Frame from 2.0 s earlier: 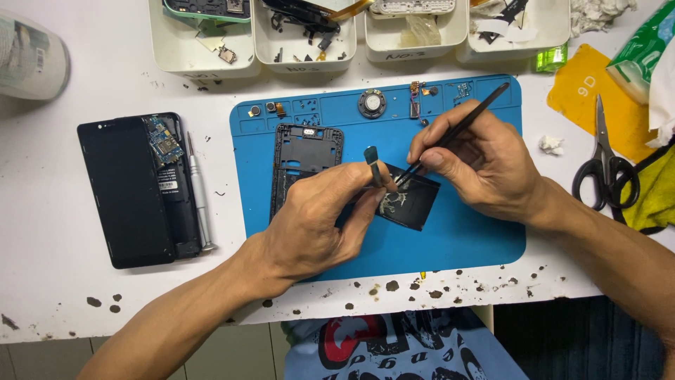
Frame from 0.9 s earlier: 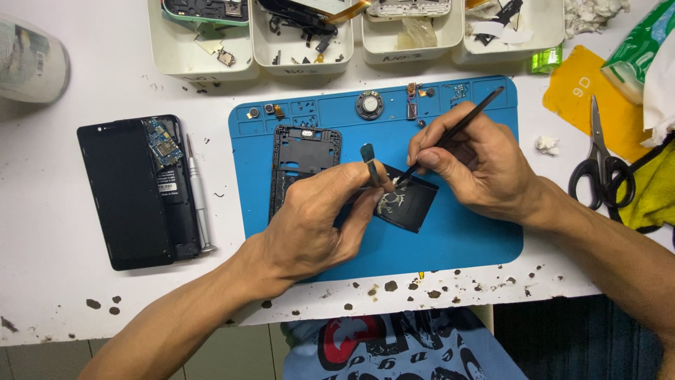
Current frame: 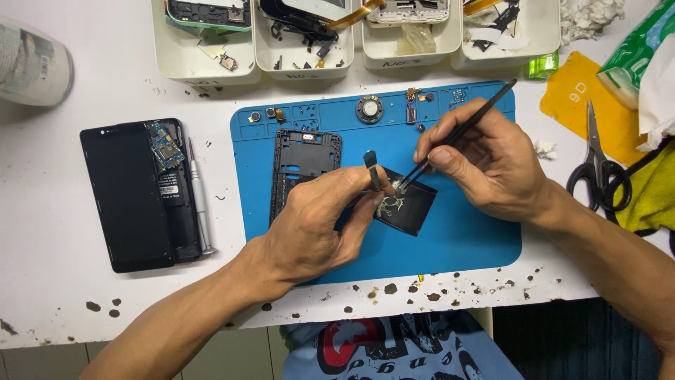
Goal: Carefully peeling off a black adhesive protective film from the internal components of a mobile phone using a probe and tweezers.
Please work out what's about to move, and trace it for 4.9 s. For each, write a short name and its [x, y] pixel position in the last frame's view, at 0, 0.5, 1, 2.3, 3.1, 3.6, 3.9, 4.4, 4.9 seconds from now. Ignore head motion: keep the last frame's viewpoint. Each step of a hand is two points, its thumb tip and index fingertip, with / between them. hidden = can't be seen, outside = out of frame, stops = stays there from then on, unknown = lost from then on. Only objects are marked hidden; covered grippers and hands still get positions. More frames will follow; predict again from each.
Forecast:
black adhesive film: [404, 204] [403, 204] [402, 205] [391, 203] stops
black tweezers: [457, 135] [452, 141] [451, 142] [462, 158] [475, 196] [476, 190] stops
flat metal probe: [374, 174] [375, 169] [375, 168] [353, 161] [351, 156] [359, 162] [361, 162] [362, 163] [366, 168]
left hand: [377, 194]/[387, 184] [379, 191]/[386, 183] [381, 196]/[386, 183] [371, 183]/[381, 169] [375, 183]/[384, 172] stops
right hand: [434, 156]/[438, 138] [427, 166]/[434, 148] [429, 164]/[435, 146] [430, 187]/[433, 165] [439, 214]/[436, 194] [438, 206]/[437, 188] stops

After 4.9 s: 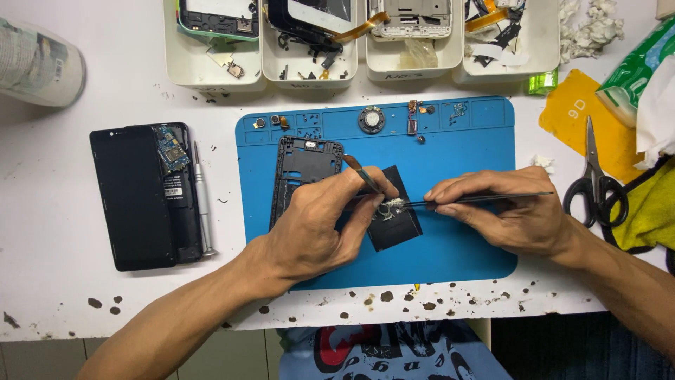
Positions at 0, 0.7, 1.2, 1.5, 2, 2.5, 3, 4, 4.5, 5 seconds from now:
black tweezers: [476, 198] [476, 198] [477, 203] [479, 196] [477, 201] [479, 196] [477, 195] [490, 195] [481, 199] [485, 197]
flat metal probe: [365, 177] [365, 177] [364, 177] [365, 178] [365, 178] [361, 174] [346, 171] [352, 178] stops
right hand: [440, 214]/[439, 200] [441, 212]/[440, 197] [440, 214]/[438, 201] [443, 210]/[442, 197] [442, 212]/[440, 199] [441, 211]/[443, 196] [439, 206]/[440, 192] [447, 206]/[451, 194] [443, 211]/[445, 194] [442, 210]/[445, 195]

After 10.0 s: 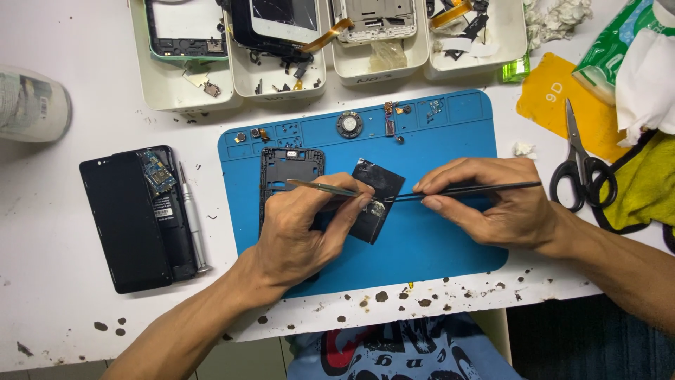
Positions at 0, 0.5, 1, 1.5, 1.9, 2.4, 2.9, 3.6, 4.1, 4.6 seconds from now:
black tweezers: [463, 191] [465, 190] [452, 198] [458, 198] [448, 206] [458, 206] [446, 211] stops
flat metal probe: [328, 189] [314, 187] [291, 179] [314, 179] [318, 186] [324, 188] [327, 190] [327, 187] [328, 189] [312, 186]
left hand: [366, 198]/[361, 190] [355, 196]/[353, 186] [346, 186]/[339, 175] [352, 191]/[349, 180] [353, 193]/[350, 187] [353, 190]/[351, 190] [352, 192]/[345, 195] [353, 191]/[351, 191] [353, 191]/[348, 189] [348, 195]/[345, 189]
right hand: [426, 204]/[426, 191] [421, 203]/[423, 187] [414, 206]/[413, 195] [417, 207]/[418, 193] [409, 217]/[408, 201] [413, 210]/[417, 197] [406, 215]/[405, 204] [405, 216]/[406, 206] [404, 215]/[403, 202] [405, 214]/[404, 201]

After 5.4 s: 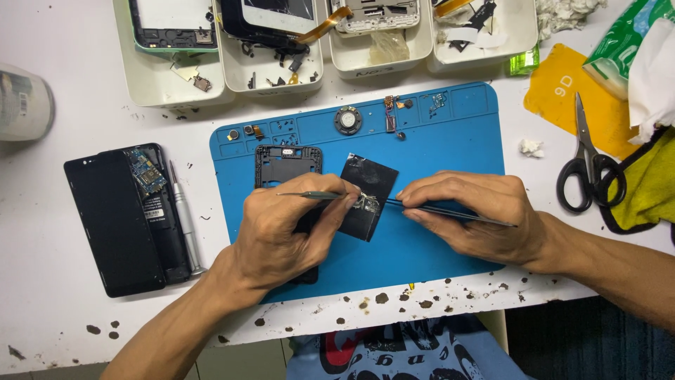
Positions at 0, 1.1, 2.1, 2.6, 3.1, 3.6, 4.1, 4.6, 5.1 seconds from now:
black adhesive film: [365, 196] [363, 198] [360, 200] [359, 202] [361, 201] [359, 201] [362, 209] stops
black tweezers: [450, 213] [457, 206] [464, 199] [448, 204] [448, 207] [451, 212] [447, 212] [445, 222] [437, 215]
flat metal probe: [315, 195] [322, 197] [322, 196] [287, 195] [318, 197] [325, 194] [330, 195] [328, 190] [327, 189]
left hand: [351, 196]/[347, 194] [350, 197]/[346, 198] [350, 200]/[343, 197] [339, 206]/[338, 199] [346, 209]/[346, 205] [349, 210]/[346, 204] [350, 211]/[343, 212] [350, 211]/[345, 210] [349, 208]/[344, 205]
right hand: [406, 215]/[407, 204] [411, 213]/[412, 201] [418, 213]/[418, 199] [411, 210]/[410, 199] [410, 215]/[409, 202] [405, 219]/[403, 206] [406, 223]/[404, 212] [404, 240]/[400, 222] [400, 231]/[400, 216]

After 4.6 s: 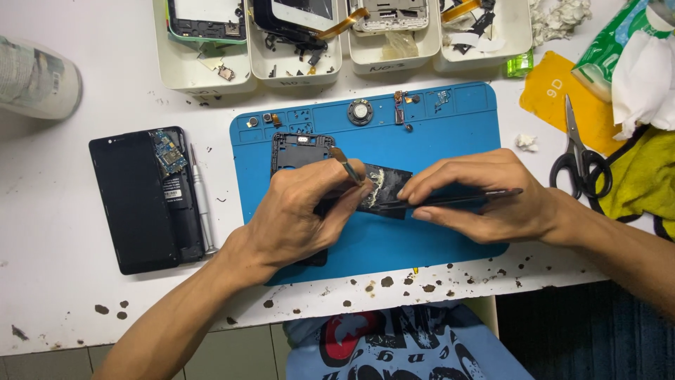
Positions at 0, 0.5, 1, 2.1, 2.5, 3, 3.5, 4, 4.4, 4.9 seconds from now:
black tweezers: [454, 199] [445, 195] [441, 186] [451, 186] [444, 196] [441, 195] stops
flat metal probe: [347, 168] [346, 167] [305, 163] [324, 201] [329, 202] [331, 198] stops
left hand: [367, 188]/[363, 186] [365, 186]/[361, 182] [353, 186]/[351, 179] [356, 205]/[358, 197] [357, 205]/[356, 197] stops
right hand: [415, 218]/[412, 200] [411, 210]/[411, 197] [411, 203]/[409, 188] [416, 206]/[416, 186] [411, 215]/[410, 199] [412, 212]/[407, 199] [412, 213]/[409, 198] [415, 209]/[412, 192] [413, 210]/[412, 194] [415, 208]/[407, 198]

